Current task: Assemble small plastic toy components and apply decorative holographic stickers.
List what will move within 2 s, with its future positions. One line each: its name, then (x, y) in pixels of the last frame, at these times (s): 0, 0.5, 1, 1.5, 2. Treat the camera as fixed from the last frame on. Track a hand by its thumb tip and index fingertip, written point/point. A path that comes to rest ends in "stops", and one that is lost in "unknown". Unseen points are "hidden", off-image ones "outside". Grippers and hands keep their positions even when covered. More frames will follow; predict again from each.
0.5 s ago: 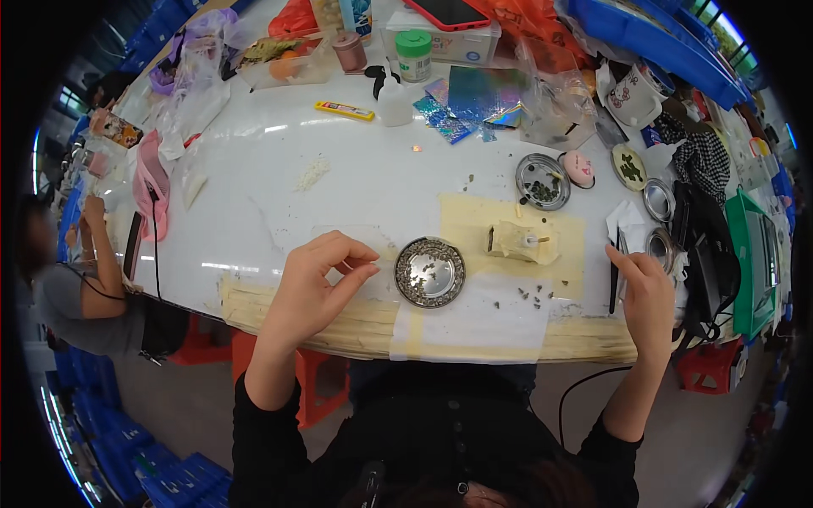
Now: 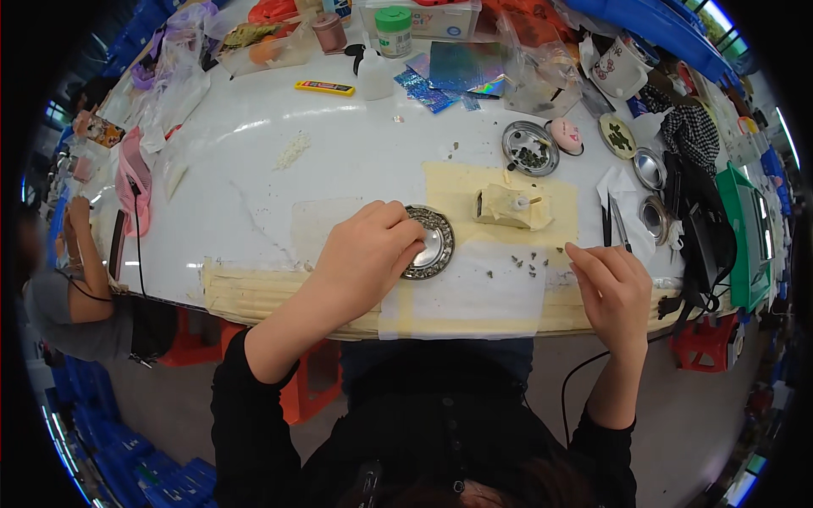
left hand: (416, 246)/(417, 239) (412, 234)/(409, 226) (403, 235)/(399, 223) (403, 229)/(394, 223) (484, 232)/(487, 222)
right hand: (582, 266)/(577, 247) (528, 292)/(525, 280) (516, 301)/(513, 291) (515, 304)/(512, 294) (518, 268)/(521, 250)

